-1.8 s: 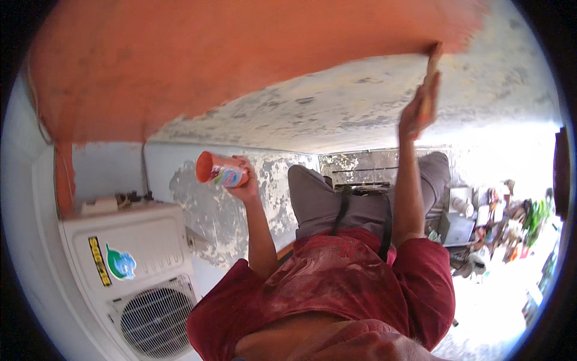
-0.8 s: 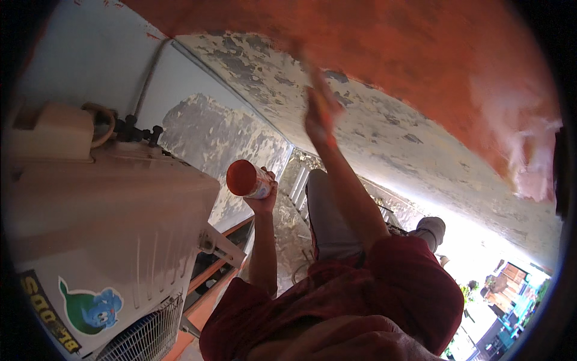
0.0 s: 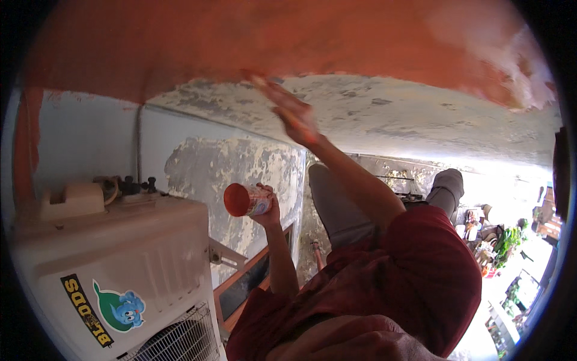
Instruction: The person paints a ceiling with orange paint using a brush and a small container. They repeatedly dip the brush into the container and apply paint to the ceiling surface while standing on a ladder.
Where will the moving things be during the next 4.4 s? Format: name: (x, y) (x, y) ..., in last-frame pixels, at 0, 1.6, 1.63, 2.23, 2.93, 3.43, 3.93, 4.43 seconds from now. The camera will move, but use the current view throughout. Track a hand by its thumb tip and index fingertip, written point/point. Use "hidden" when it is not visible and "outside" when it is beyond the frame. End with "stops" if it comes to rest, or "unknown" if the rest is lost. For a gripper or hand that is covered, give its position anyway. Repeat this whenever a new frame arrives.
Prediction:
small orange paint container: (247, 200) (285, 137) (284, 139) (271, 149) (238, 186) (245, 192) (241, 206) (243, 199)
wooden-handled paintbrush: (275, 97) (450, 135) (448, 136) (512, 138) (425, 102) (360, 106) (195, 119) (273, 120)
left hand: (243, 205)/(253, 185) (286, 143)/(296, 120) (284, 145)/(294, 122) (269, 162)/(275, 133) (232, 197)/(240, 173) (239, 199)/(246, 179) (235, 213)/(239, 195) (238, 205)/(242, 187)
right hand: (276, 110)/(266, 91) (451, 137)/(458, 118) (445, 139)/(451, 119) (509, 133)/(516, 131) (423, 113)/(419, 99) (347, 111)/(346, 102) (195, 124)/(190, 125) (260, 138)/(259, 126)

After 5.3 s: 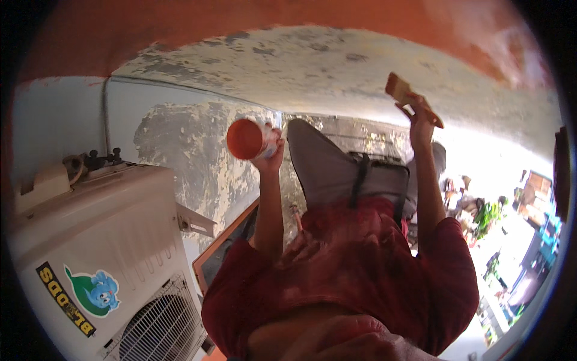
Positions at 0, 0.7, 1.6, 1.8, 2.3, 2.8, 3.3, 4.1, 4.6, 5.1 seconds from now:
small orange paint container: (252, 141) (392, 132) (428, 137) (407, 126) (376, 121) (365, 115) (348, 106) (366, 109) (371, 110) (380, 113)
wooden-handled paintbrush: (410, 98) (482, 142) (473, 167) (476, 160) (474, 148) (467, 125) (448, 108) (409, 108) (440, 116) (435, 117)
left hand: (246, 142)/(258, 125) (383, 118)/(407, 118) (410, 122)/(434, 117) (388, 112)/(415, 110) (359, 111)/(381, 108) (339, 110)/(361, 101) (318, 101)/(342, 88) (335, 97)/(358, 84) (344, 98)/(369, 87) (348, 98)/(375, 89)
right hand: (418, 101)/(408, 96) (469, 129)/(466, 124) (445, 179)/(473, 127) (445, 178)/(476, 111) (454, 139)/(455, 116) (477, 114)/(467, 109) (471, 102)/(463, 95) (399, 108)/(403, 103) (449, 104)/(442, 106) (449, 105)/(440, 107)

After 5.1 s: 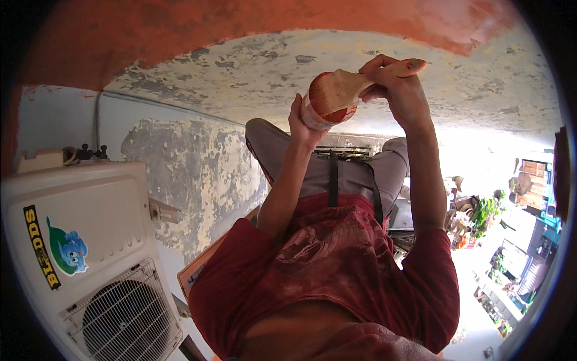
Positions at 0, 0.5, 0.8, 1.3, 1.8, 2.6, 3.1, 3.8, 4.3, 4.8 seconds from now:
small orange paint container: (327, 102) (323, 103) (322, 100) (334, 100) (336, 102) (348, 85) (329, 76) (228, 93) (185, 132) (182, 148)
wooden-handled paintbrush: (362, 83) (353, 85) (365, 80) (373, 85) (375, 102) (409, 66) (377, 54) (241, 53) (164, 84) (140, 84)
left hand: (294, 92)/(321, 81) (293, 93)/(317, 81) (291, 92)/(317, 80) (303, 93)/(329, 84) (308, 93)/(335, 86) (320, 76)/(348, 70) (296, 78)/(323, 66) (209, 107)/(223, 89) (178, 141)/(184, 122) (176, 154)/(181, 136)
right hand: (373, 68)/(367, 74) (336, 83)/(346, 82) (368, 68)/(367, 73) (384, 75)/(376, 78) (375, 108)/(373, 101) (427, 57)/(422, 60) (407, 51)/(396, 47) (258, 41)/(241, 41) (168, 69)/(165, 77) (133, 87)/(131, 80)

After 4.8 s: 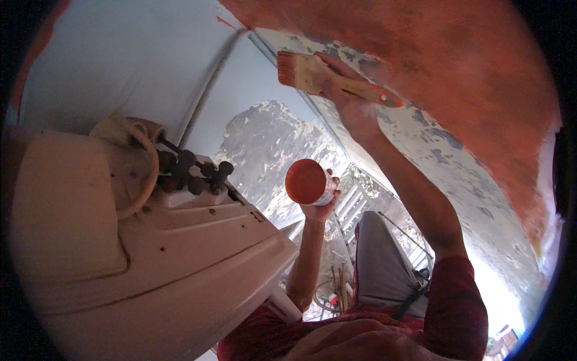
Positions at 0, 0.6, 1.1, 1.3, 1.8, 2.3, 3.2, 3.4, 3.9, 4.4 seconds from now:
small orange paint container: (310, 183) (315, 186) (309, 195) (307, 197) (306, 194) (297, 200) (292, 198) (288, 200) (289, 201) (283, 202)
wooden-handled paintbrush: (332, 81) (269, 64) (267, 72) (290, 80) (314, 85) (344, 108) (363, 108) (280, 80) (445, 166) (321, 105)
left hand: (297, 184)/(317, 168) (301, 185)/(323, 170) (300, 194)/(319, 178) (298, 198)/(316, 181) (295, 194)/(315, 176) (290, 198)/(306, 182) (288, 197)/(303, 181) (284, 199)/(299, 183) stops
right hand: (320, 77)/(319, 59) (267, 64)/(260, 40) (270, 70)/(262, 44) (285, 78)/(279, 54) (300, 88)/(301, 64) (321, 116)/(327, 100) (345, 111)/(357, 97) (272, 82)/(259, 59) (429, 172)/(442, 161) (304, 106)/(305, 89)

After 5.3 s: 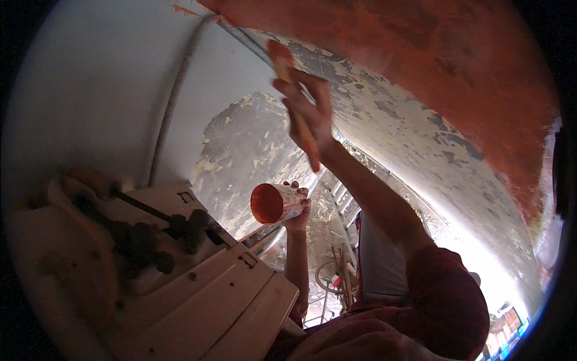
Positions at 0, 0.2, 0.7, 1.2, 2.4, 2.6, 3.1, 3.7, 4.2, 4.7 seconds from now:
small orange paint container: (276, 203) (279, 202) (280, 202) (280, 202) (286, 204) (298, 204) (313, 221) (350, 229) (375, 235) (399, 227)
wooden-handled paintbrush: (294, 99) (254, 64) (258, 70) (367, 120) (463, 207) (502, 269) (439, 196) (517, 295) (511, 258) (506, 263)
left hand: (274, 201)/(285, 184) (276, 199)/(287, 182) (277, 197)/(288, 181) (278, 199)/(289, 182) (286, 201)/(300, 187) (296, 206)/(314, 189) (311, 223)/(335, 204) (349, 233)/(373, 211) (372, 241)/(396, 216) (396, 234)/(416, 209)
right hand: (289, 100)/(276, 85) (250, 71)/(233, 44) (254, 68)/(237, 49) (348, 115)/(356, 103) (449, 203)/(467, 197) (500, 260)/(510, 266) (428, 205)/(439, 180) (520, 290)/(525, 293) (517, 255)/(524, 244) (505, 258)/(519, 257)

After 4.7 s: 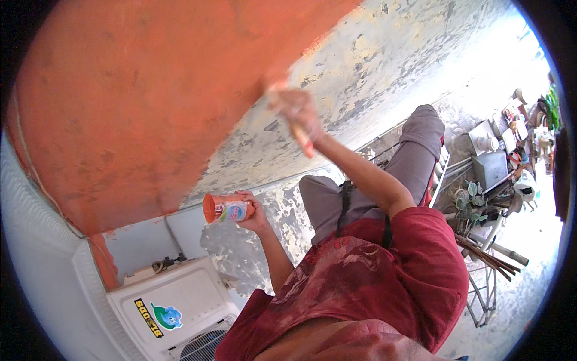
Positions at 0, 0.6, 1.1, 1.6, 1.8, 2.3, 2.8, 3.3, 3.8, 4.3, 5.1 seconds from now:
small orange paint container: (227, 208) (234, 220) (243, 223) (268, 212) (279, 198) (292, 182) (285, 193) (267, 209) (272, 197) (283, 178) (284, 186)
wooden-handled paintbrush: (288, 116) (432, 34) (260, 180) (288, 142) (291, 138) (265, 174) (336, 129) (368, 161) (362, 163) (355, 162) (391, 151)
left hand: (228, 211)/(228, 196) (234, 225)/(235, 206) (242, 231)/(244, 212) (263, 220)/(266, 202) (268, 207)/(273, 187) (275, 186)/(288, 166) (274, 198)/(284, 180) (263, 205)/(267, 189) (269, 192)/(277, 176) (283, 171)/(293, 155) (280, 177)/(296, 162)
right hand: (283, 120)/(273, 106) (425, 22)/(433, 12) (261, 180)/(245, 179) (284, 137)/(280, 131) (291, 132)/(289, 125) (257, 168)/(256, 160) (326, 132)/(325, 128) (363, 164)/(364, 161) (362, 175)/(359, 166) (351, 173)/(351, 164) (382, 169)/(383, 154)

